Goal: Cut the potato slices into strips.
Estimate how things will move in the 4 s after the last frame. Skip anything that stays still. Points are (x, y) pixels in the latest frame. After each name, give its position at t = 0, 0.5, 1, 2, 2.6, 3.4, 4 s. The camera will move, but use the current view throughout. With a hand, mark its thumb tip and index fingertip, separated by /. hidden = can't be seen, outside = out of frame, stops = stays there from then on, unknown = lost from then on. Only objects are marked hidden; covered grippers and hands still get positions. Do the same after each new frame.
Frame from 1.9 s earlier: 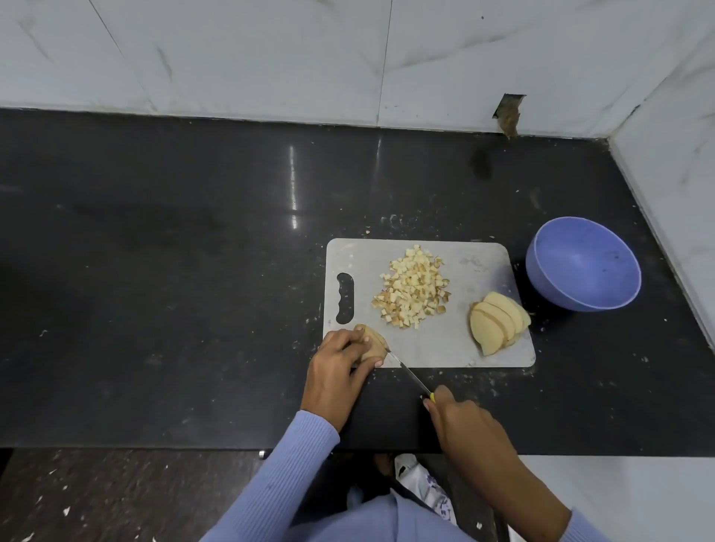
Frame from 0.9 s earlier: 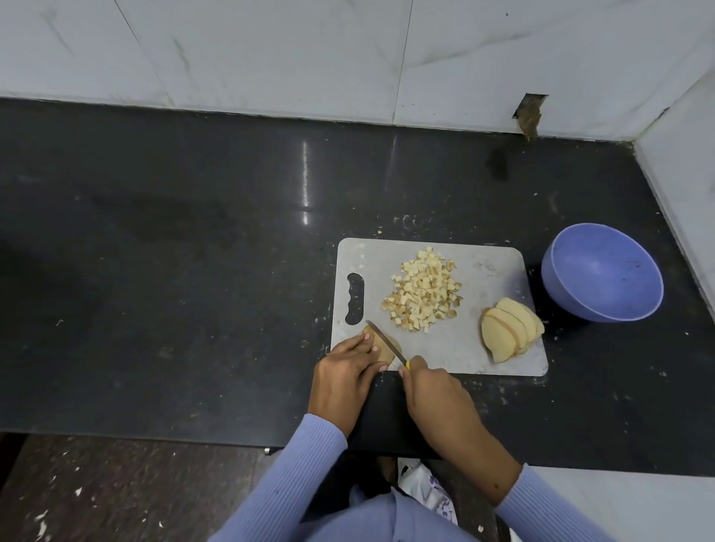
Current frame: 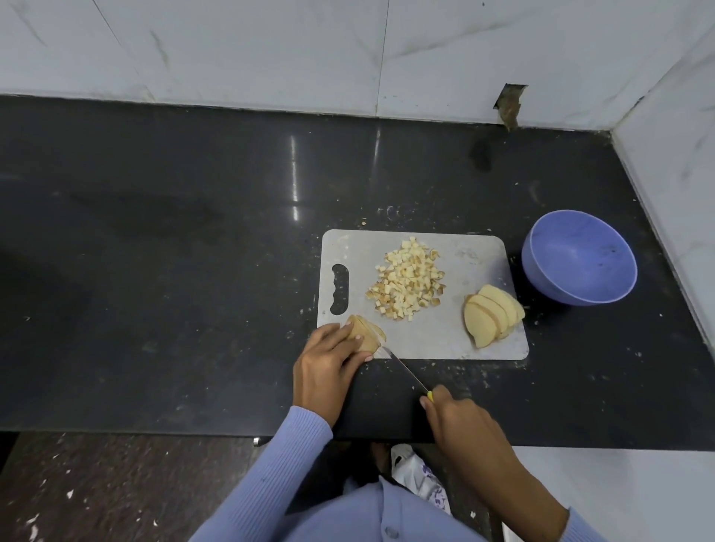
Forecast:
yellow-handled knife: (413, 377) (378, 343) (391, 363) (374, 346) (408, 381) (368, 345) (406, 382)
left hand: (367, 358)/(360, 345) (363, 347)/(355, 343) (364, 344)/(357, 344) (358, 345)/(353, 347) (364, 347)/(356, 348) stops
right hand: (421, 390)/(433, 404) (381, 352)/(391, 363) (394, 374)/(405, 377) (377, 354)/(387, 362) (414, 394)/(429, 408) (372, 353)/(385, 360) (412, 394)/(425, 407)

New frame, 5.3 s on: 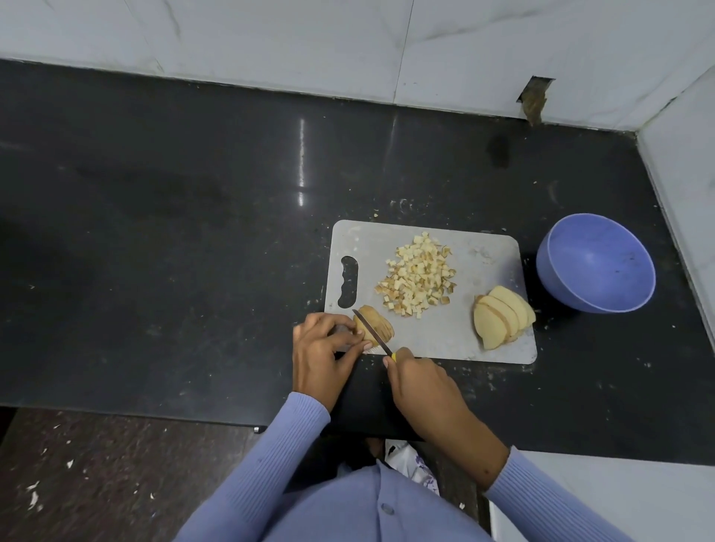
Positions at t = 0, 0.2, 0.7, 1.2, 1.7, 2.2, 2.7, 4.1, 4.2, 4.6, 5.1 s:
yellow-handled knife: (381, 342) (379, 342) (409, 371) (378, 340) (377, 345) (414, 372) (380, 347) (456, 368) (456, 369) (441, 361) (390, 333)
left hand: (366, 342)/(359, 340) (366, 342)/(359, 342) (368, 341)/(361, 339) (360, 343)/(356, 339) (366, 342)/(359, 344) (365, 341)/(357, 340) (359, 342)/(354, 338) (358, 333)/(388, 322) (358, 333)/(389, 322) (362, 340)/(374, 318) (368, 346)/(369, 326)
right hand: (386, 349)/(395, 359) (385, 349)/(394, 357) (413, 381)/(428, 395) (381, 347)/(392, 356) (382, 355)/(393, 357) (419, 382)/(434, 399) (384, 356)/(397, 360) (458, 384)/(474, 415) (457, 383)/(471, 414) (443, 376)/(455, 404) (392, 342)/(401, 361)

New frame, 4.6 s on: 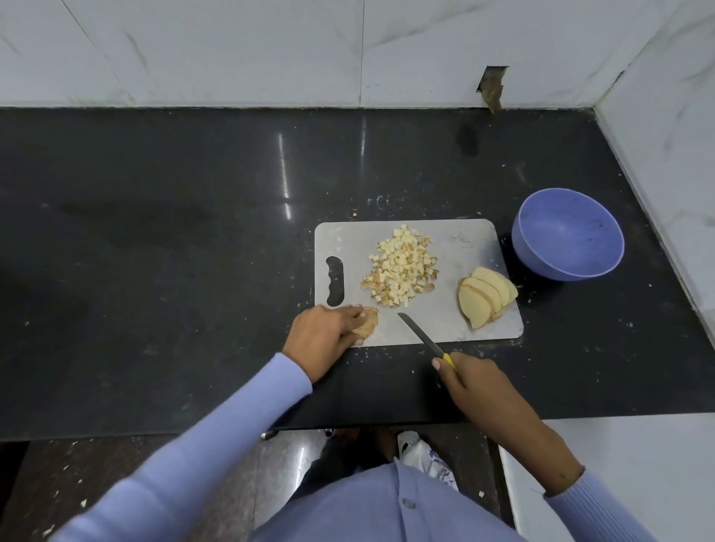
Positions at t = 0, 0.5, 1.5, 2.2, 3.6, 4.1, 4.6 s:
yellow-handled knife: (431, 344) (380, 324) (387, 332) (384, 347) (379, 333) (376, 325) (372, 329)
left hand: (355, 335)/(364, 312) (362, 339)/(360, 320) (359, 338)/(355, 318) stops
right hand: (435, 358)/(450, 383) (383, 332)/(394, 350) (389, 343)/(399, 363) (385, 360)/(396, 374) (382, 344)/(393, 361) (376, 335)/(387, 355) (373, 338)/(384, 347)

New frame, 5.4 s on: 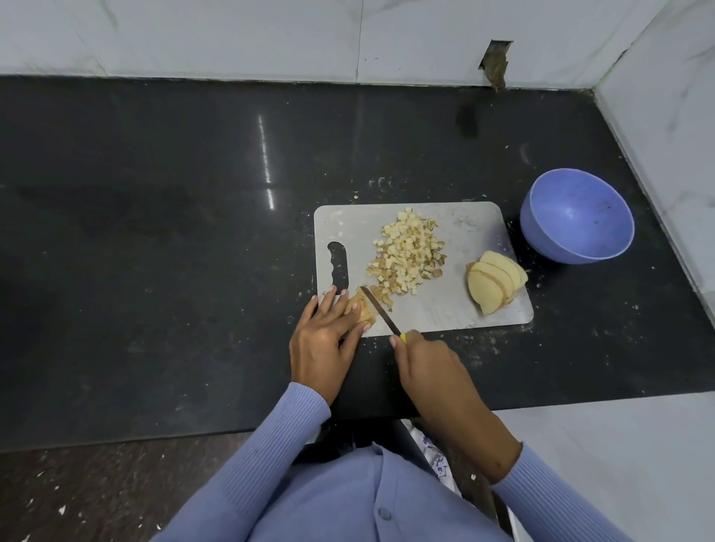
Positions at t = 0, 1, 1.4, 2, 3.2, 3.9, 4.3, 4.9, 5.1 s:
yellow-handled knife: (390, 323) (398, 355) (391, 329) (371, 322) (370, 324) (401, 343) (368, 327) (372, 334) (385, 345)
right hand: (394, 331)/(405, 350) (403, 366)/(412, 374) (393, 341)/(404, 365) (373, 332)/(384, 343) (372, 332)/(382, 344) (407, 358)/(420, 378) (371, 335)/(382, 351) (375, 344)/(387, 351) (393, 357)/(405, 367)

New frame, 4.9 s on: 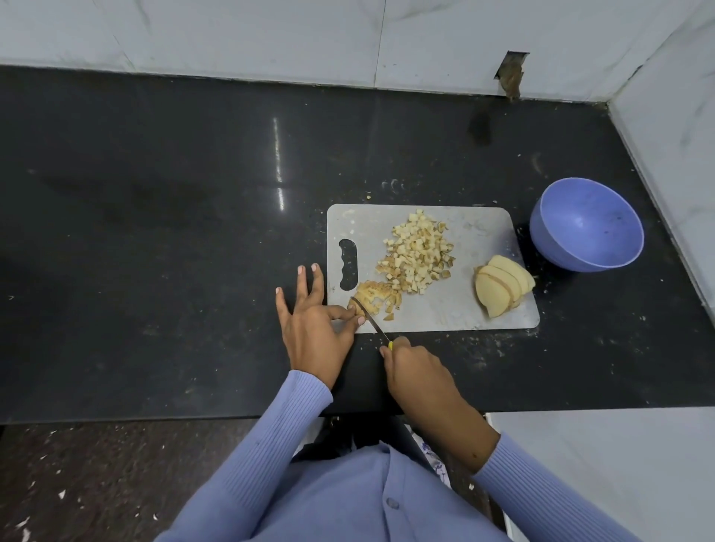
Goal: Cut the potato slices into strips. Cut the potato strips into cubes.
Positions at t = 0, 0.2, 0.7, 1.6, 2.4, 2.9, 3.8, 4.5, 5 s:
yellow-handled knife: (379, 330) (391, 341) (418, 331) (456, 237) (459, 228) (539, 244) (539, 257) (451, 272) (412, 296)
brownish potato slice: (375, 298) (374, 298) (375, 294) (404, 274) (412, 272) (410, 272) stops
pale potato slice: (492, 294) (492, 294) (492, 294) (492, 294) (492, 294) (492, 294) (490, 293) (384, 301) (372, 314)
left hand: (359, 317)/(354, 314) (360, 318)/(353, 315) (364, 318)/(352, 272) (382, 290)/(381, 256) (402, 258)/(405, 245) (486, 274)/(477, 238) (498, 320)/(492, 272) (398, 327)/(385, 283) (384, 335)/(372, 307)
right hand: (381, 339)/(393, 348) (398, 353)/(410, 364) (424, 340)/(443, 361) (433, 269)/(447, 275) (444, 255)/(455, 259) (529, 277)/(540, 281) (527, 285)/(540, 292) (440, 298)/(463, 308) (415, 310)/(424, 319)

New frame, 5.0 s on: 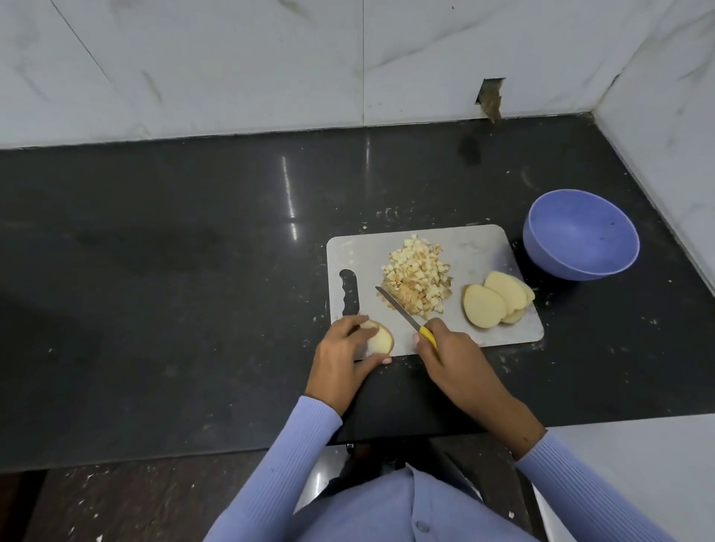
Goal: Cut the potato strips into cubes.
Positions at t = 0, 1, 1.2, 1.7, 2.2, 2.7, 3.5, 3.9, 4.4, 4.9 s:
yellow-handled knife: (410, 320) (402, 333) (403, 336) (426, 362) (416, 343) (396, 335) (404, 344) (394, 339) (422, 365) (391, 339)
left hand: (388, 360)/(375, 333) (387, 351)/(380, 342) (391, 347)/(382, 348) (387, 344)/(376, 348) (386, 343)/(374, 347) (383, 343)/(375, 347) (381, 346)/(372, 345) (384, 343)/(376, 350) stops
right hand: (413, 332)/(424, 341) (408, 342)/(421, 355) (408, 347)/(422, 357) (434, 375)/(449, 390) (420, 355)/(431, 371) (399, 345)/(411, 357) (406, 353)/(418, 370) (398, 352)/(412, 363) (429, 382)/(444, 398) (394, 348)/(407, 358)

